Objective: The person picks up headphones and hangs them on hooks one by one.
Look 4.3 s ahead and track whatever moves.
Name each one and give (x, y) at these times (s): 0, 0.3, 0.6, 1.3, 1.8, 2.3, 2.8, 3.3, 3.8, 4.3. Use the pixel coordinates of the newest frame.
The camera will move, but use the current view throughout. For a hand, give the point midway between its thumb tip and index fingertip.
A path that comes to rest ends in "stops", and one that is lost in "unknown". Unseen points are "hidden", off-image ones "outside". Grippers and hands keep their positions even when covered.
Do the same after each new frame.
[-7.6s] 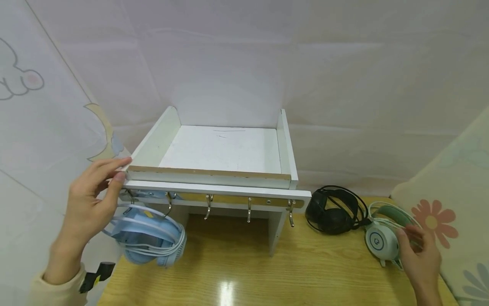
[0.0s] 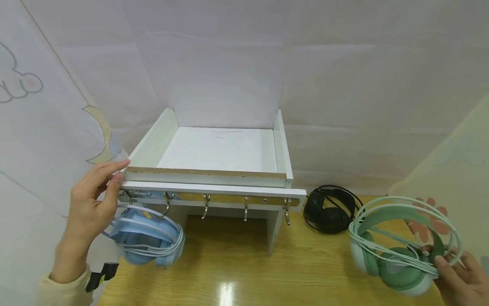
green headphones: (402, 248) (397, 251) (394, 253) (386, 256) (380, 262) (367, 266) (356, 267) (342, 268) (331, 271) (320, 272)
right hand: (448, 254) (441, 255) (439, 264) (432, 259) (428, 258) (414, 261) (403, 261) (387, 263) (375, 265) (363, 267)

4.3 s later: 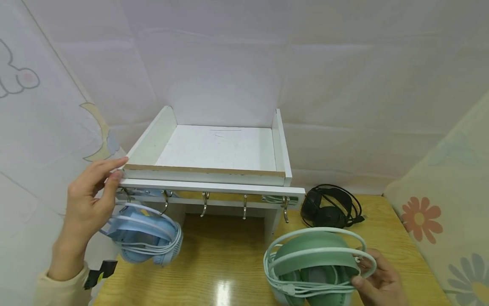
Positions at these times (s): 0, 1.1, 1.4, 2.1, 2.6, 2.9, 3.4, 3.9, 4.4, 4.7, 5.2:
green headphones: (317, 269) (291, 269) (287, 267) (270, 266) (261, 265) (250, 267) (242, 267) (237, 266) (231, 263) (227, 263) (223, 260)
right hand: (360, 265) (334, 263) (329, 262) (311, 260) (302, 260) (292, 261) (283, 262) (279, 261) (272, 260) (268, 259) (262, 257)

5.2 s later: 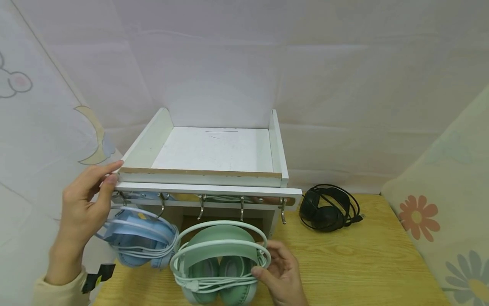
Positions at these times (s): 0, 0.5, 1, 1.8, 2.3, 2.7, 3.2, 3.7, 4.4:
green headphones: (220, 263) (215, 262) (211, 260) (206, 255) (206, 253) (207, 252) (212, 249) (211, 247) (211, 244)
right hand: (260, 259) (254, 258) (250, 256) (242, 252) (243, 250) (244, 249) (247, 248) (246, 247) (244, 244)

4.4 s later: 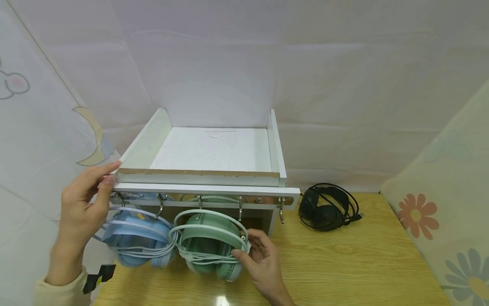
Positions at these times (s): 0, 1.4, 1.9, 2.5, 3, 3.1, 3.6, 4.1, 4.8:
right hand: (243, 244) (246, 238) (250, 237) (264, 238) (276, 237) (279, 236) (298, 227) (309, 222) (326, 221)

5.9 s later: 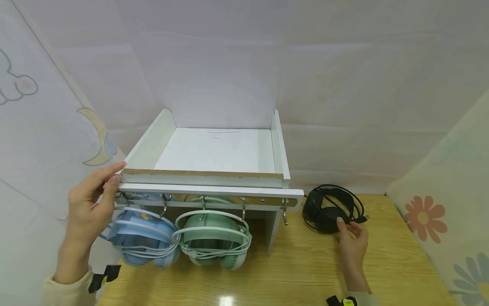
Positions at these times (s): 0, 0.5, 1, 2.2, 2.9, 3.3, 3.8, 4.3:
right hand: (352, 222) (359, 220) (358, 217) (368, 217) stops

